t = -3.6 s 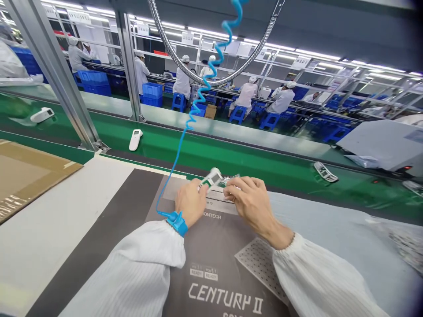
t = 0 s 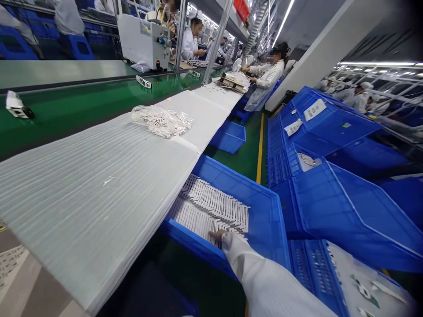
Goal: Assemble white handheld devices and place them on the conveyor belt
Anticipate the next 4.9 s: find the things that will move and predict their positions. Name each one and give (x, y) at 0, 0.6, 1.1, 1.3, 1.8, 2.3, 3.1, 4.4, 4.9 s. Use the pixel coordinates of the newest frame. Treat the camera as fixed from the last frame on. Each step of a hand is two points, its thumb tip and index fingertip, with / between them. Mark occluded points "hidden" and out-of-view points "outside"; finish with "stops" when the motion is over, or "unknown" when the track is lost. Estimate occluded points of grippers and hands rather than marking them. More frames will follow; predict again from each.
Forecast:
stack of white plastic covers: hidden (225, 223) (56, 157) (24, 176) outside outside stops
right hand: (212, 229)/(215, 226) (225, 216)/(225, 221) (76, 170)/(78, 148) (56, 186)/(46, 160) (32, 186)/(54, 180) unknown

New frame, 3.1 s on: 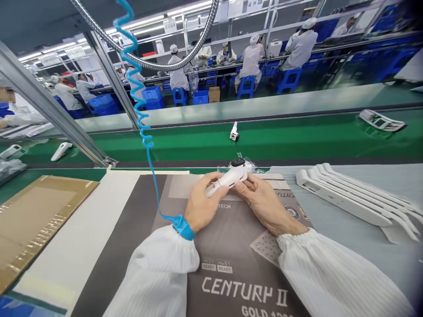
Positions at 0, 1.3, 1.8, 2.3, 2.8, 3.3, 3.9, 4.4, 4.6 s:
white handheld device: (228, 179) (196, 189) (159, 143) (102, 150) stops
white handheld device: (234, 132) (234, 132) (234, 132) (201, 126) (250, 153) (227, 182) (198, 174) (188, 171) (193, 170)
left hand: (227, 187)/(226, 177) (236, 191)/(230, 178) (168, 154)/(167, 148) (204, 141)/(200, 137) (217, 166)/(216, 158) (229, 194)/(231, 183) (202, 180)/(204, 173) (196, 178)/(196, 174) (196, 173)/(195, 172)
right hand: (235, 181)/(230, 171) (234, 174)/(226, 179) (233, 176)/(230, 176) (231, 178)/(229, 179) (242, 169)/(228, 178) (236, 176)/(238, 168) (241, 166)/(241, 170) (239, 168)/(239, 174) (258, 169)/(257, 167)

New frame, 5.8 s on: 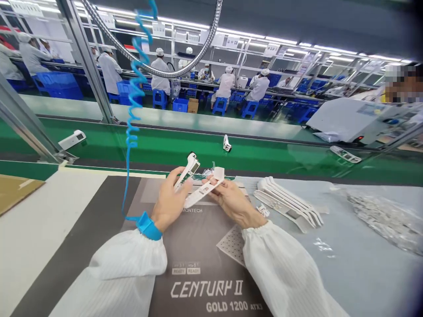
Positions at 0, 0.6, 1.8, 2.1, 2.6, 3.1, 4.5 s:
white handheld device: (187, 171) (195, 188) (201, 197) (201, 196) (190, 180) hidden (207, 191)
white plastic front cover: (204, 188) (191, 219) (194, 239) (194, 240) (194, 223) (187, 213) hidden
small white button piece: (262, 210) (264, 212) (193, 224) hidden hidden hidden hidden
left hand: (190, 180)/(187, 172) (195, 200)/(193, 198) (194, 204)/(197, 198) (195, 203)/(197, 197) (194, 190)/(189, 189) unknown
right hand: (207, 179)/(204, 181) (262, 209)/(263, 208) (195, 228)/(193, 217) (196, 226)/(191, 218) (197, 203)/(195, 205) (198, 192)/(192, 190) (209, 186)/(205, 184)

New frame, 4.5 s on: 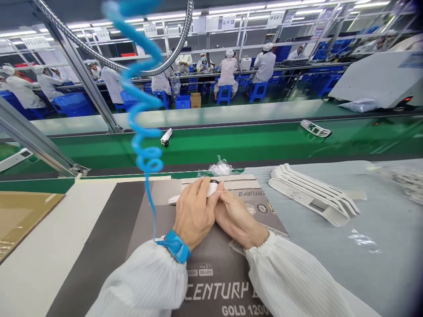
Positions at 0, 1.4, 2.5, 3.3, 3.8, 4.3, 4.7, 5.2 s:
white handheld device: (206, 190) (66, 151) stops
white handheld device: (167, 137) (156, 139) (199, 185) (172, 177) (183, 182) (203, 190) (205, 189) (220, 195)
white plastic front cover: hidden hidden hidden hidden (301, 201) (215, 200) hidden hidden
left hand: (216, 192)/(213, 179) (160, 142)/(153, 141) (204, 198)/(210, 190) (183, 179)/(186, 181) (187, 174)/(194, 179) (203, 196)/(206, 183) (207, 197)/(211, 187) (221, 203)/(210, 201)
right hand: (212, 184)/(208, 182) (215, 178)/(210, 180) (219, 182)/(221, 172) (250, 174)/(250, 173) (349, 204)/(352, 212) (219, 186)/(224, 187) (220, 185)/(214, 181) (235, 168)/(226, 180)

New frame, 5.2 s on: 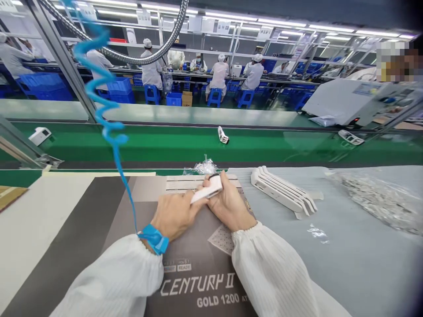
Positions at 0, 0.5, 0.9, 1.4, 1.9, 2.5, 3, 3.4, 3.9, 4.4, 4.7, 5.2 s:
white handheld device: (206, 191) (176, 184) (141, 142) (44, 142) stops
white handheld device: (223, 135) (223, 135) (223, 135) (223, 135) (223, 119) (205, 194) (187, 190) (164, 172) (158, 172) (154, 175) (175, 176) (196, 177)
white plastic front cover: hidden hidden hidden hidden hidden hidden hidden hidden hidden (265, 195) (202, 188) hidden
left hand: (206, 200)/(195, 197) (202, 190)/(200, 176) (145, 153)/(141, 149) (179, 143)/(175, 139) (200, 144)/(195, 139) (191, 174)/(191, 176) (183, 189)/(191, 184) (176, 173)/(173, 172) (180, 172)/(176, 175) (181, 172)/(180, 171) (190, 180)/(190, 170) (196, 187)/(196, 178)
right hand: (221, 167)/(212, 178) (201, 175)/(194, 178) (202, 175)/(198, 176) (202, 174)/(198, 177) (207, 171)/(200, 176) (202, 178)/(206, 168) (201, 184)/(202, 189) (217, 168)/(218, 170) (264, 196)/(268, 199) (263, 197)/(270, 202) (205, 178)/(203, 183) (204, 177)/(197, 174)

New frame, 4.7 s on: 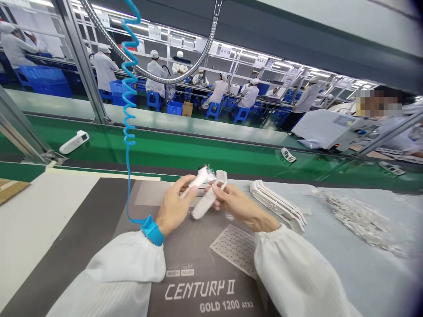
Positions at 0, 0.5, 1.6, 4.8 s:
white handheld device: (196, 181) (212, 184) (194, 188) hidden
left hand: (197, 187)/(197, 178) (203, 194)/(202, 186) (191, 188)/(181, 187) (175, 190)/(172, 190)
right hand: (213, 186)/(209, 191) (211, 185)/(203, 182) (214, 180)/(205, 183) outside

